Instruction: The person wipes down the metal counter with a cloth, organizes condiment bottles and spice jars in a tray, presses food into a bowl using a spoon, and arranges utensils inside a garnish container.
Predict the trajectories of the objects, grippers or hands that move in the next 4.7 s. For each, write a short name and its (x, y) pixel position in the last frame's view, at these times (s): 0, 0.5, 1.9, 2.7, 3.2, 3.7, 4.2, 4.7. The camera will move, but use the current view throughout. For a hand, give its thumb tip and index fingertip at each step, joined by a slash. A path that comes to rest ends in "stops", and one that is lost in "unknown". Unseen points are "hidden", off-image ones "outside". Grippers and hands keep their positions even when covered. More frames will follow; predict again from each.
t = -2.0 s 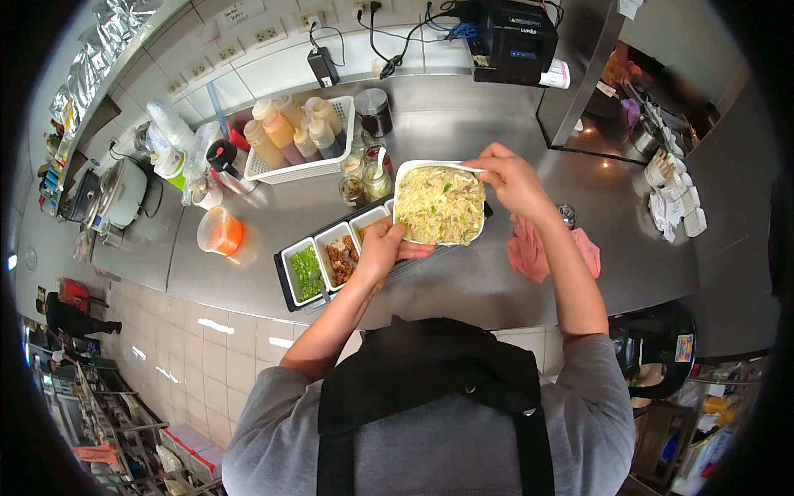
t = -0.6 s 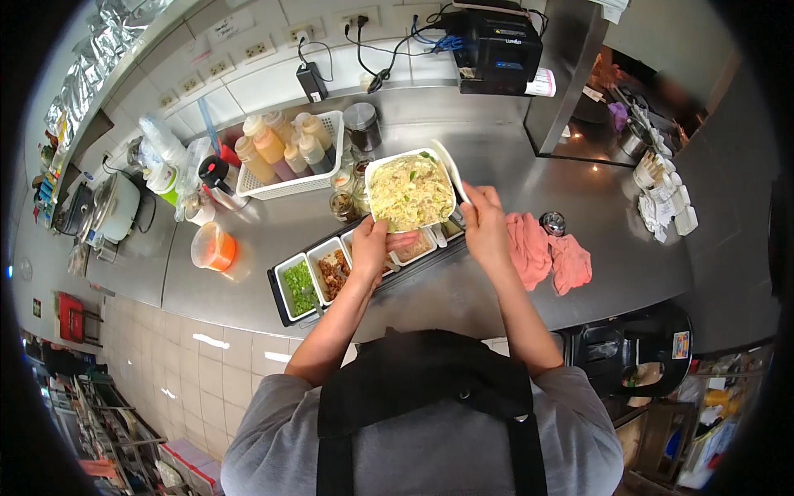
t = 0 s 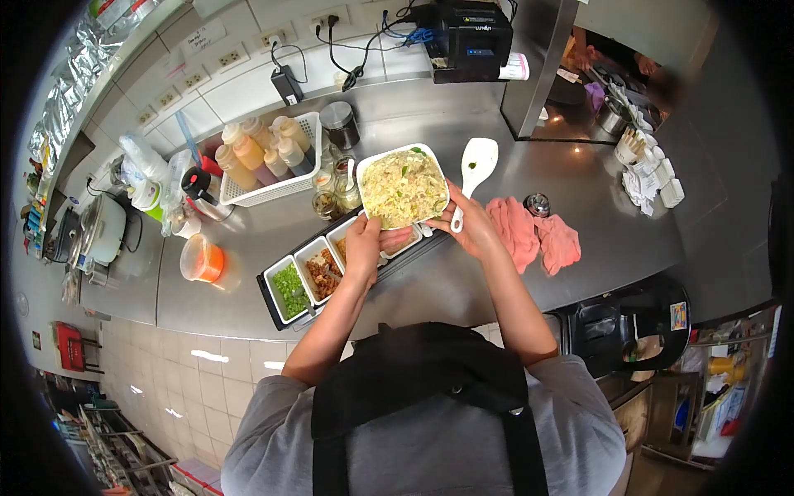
white square bowl of fried rice: (402, 187) (413, 193) (389, 185) (391, 178) stops
white plastic rice paddle: (474, 171) (487, 164) (440, 195) (417, 171) (417, 161) (440, 167) (429, 163) (441, 168)
left hand: (375, 215)/(388, 213) (393, 225)/(393, 215) (357, 210)/(367, 206) (364, 202)/(373, 202) (366, 201)/(374, 199) (361, 199)/(371, 198) stops
right hand: (455, 185)/(438, 180) (462, 184)/(448, 175) (438, 215)/(433, 206) (423, 207)/(433, 182) (435, 191)/(435, 173) (448, 192)/(439, 184) (437, 201)/(439, 179) (447, 198)/(440, 188)

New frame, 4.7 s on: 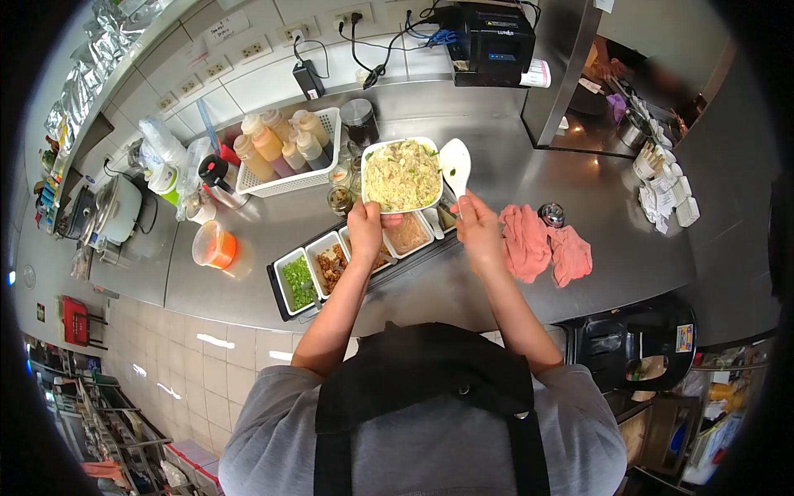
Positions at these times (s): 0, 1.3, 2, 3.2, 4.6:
white square bowl of fried rice: (402, 175) (404, 177) (409, 180) (405, 174) (461, 182)
white plastic rice paddle: (455, 171) (435, 160) (416, 160) (437, 160) (512, 146)
left hand: (372, 202)/(382, 198) (376, 204)/(386, 200) (379, 204)/(387, 202) (378, 198)/(387, 198) (423, 197)/(433, 198)
right hand: (459, 201)/(454, 191) (447, 201)/(449, 180) (452, 185)/(448, 171) (440, 212)/(448, 183) (521, 175)/(512, 161)

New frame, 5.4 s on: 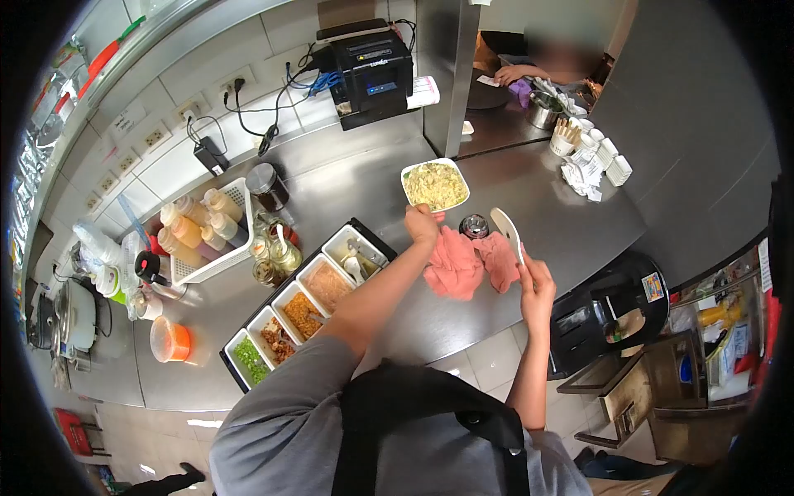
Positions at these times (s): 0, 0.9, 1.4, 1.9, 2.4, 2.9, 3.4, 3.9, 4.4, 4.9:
white plastic rice paddle: (509, 233) (378, 234) (331, 264) stops
pink cloth: (453, 264) (453, 264) (436, 261) (377, 214) (383, 291) (291, 401) (514, 366) (359, 373) (398, 320) (398, 320)
left hand: (421, 203)/(425, 207) (294, 328)/(292, 318) (238, 365)/(237, 371) (227, 384)/(229, 391) (227, 384)/(230, 392) (231, 383)/(231, 391) (230, 383)/(231, 390) (229, 384)/(230, 391) (229, 385)/(230, 392) (236, 394)/(240, 403)
right hand: (524, 266)/(525, 252) (398, 254)/(393, 240) (437, 267)/(443, 252) (378, 213)/(377, 198) (379, 304)/(376, 284) (313, 406)/(300, 401) (513, 336)/(525, 333) (366, 364)/(357, 346) (325, 311)/(333, 307) (296, 321)/(299, 318)

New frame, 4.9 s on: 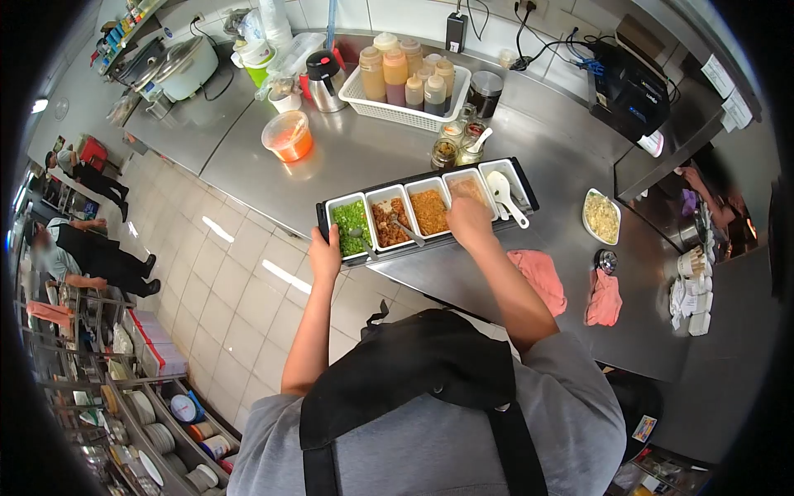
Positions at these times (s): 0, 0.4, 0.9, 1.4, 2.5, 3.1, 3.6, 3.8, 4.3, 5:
small metal spoon: (446, 215) (451, 212) (445, 209) (467, 194) (505, 174) (564, 181) (485, 189) (487, 189) (485, 189) (479, 187)
right hand: (454, 211)/(456, 211) (466, 229)/(472, 228) (464, 229)/(468, 228) (479, 216)/(480, 217) (517, 190)/(514, 192) (570, 202)/(564, 204) (494, 211)/(492, 213) (496, 212)/(493, 211) (493, 211)/(491, 211) (489, 209)/(486, 208)

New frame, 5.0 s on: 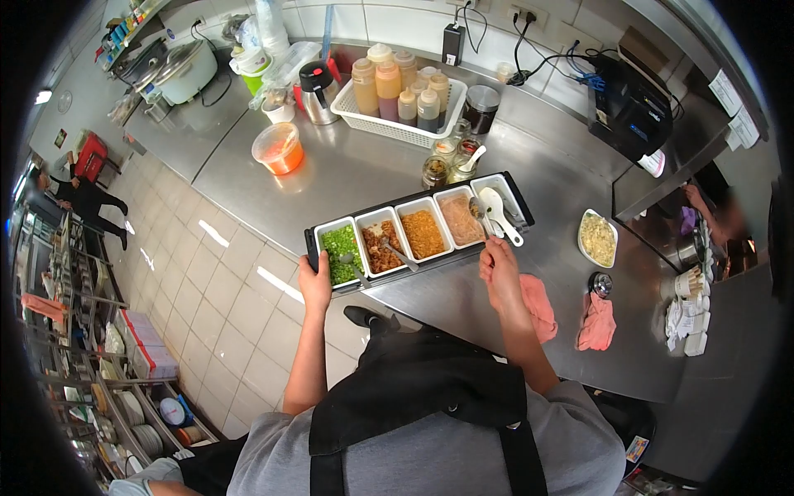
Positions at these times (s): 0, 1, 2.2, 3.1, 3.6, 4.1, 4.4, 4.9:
small metal spoon: (398, 253) (398, 253) (385, 242) (383, 238) (385, 228) (384, 246) stops
right hand: (490, 240)/(486, 239) (499, 227)/(493, 225) (399, 249)/(402, 249) (395, 222)/(394, 220) (398, 215)/(402, 214) (408, 252)/(410, 249) (409, 257)/(408, 250) (416, 274)/(414, 267)

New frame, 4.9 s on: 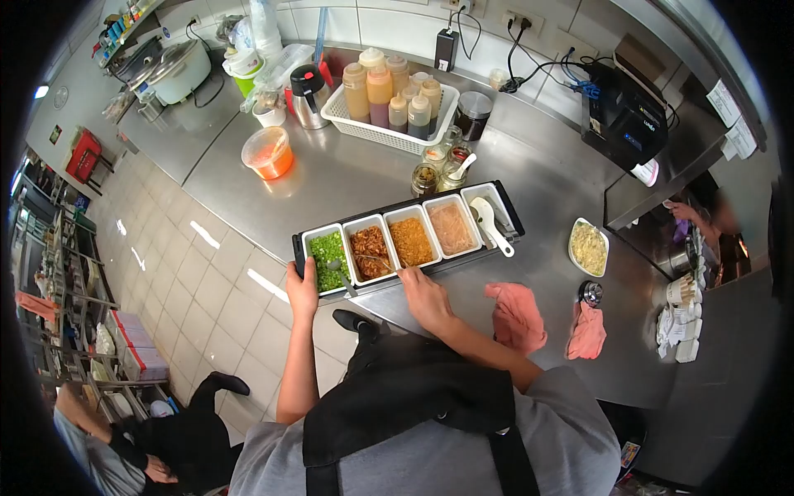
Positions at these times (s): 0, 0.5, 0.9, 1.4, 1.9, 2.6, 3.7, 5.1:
left hand: (308, 259)/(304, 266) (309, 258)/(305, 266) (309, 258)/(304, 267) (309, 258)/(304, 267) (335, 252)/(333, 248) (329, 250)/(325, 248) (360, 259)/(354, 254) (308, 266)/(290, 251)
right hand: (407, 285)/(405, 277) (405, 281)/(407, 275) (402, 271)/(405, 263) (390, 278)/(390, 275) (387, 277)/(390, 267) (387, 278)/(388, 265) (480, 235)/(484, 227) (482, 239)/(484, 234)

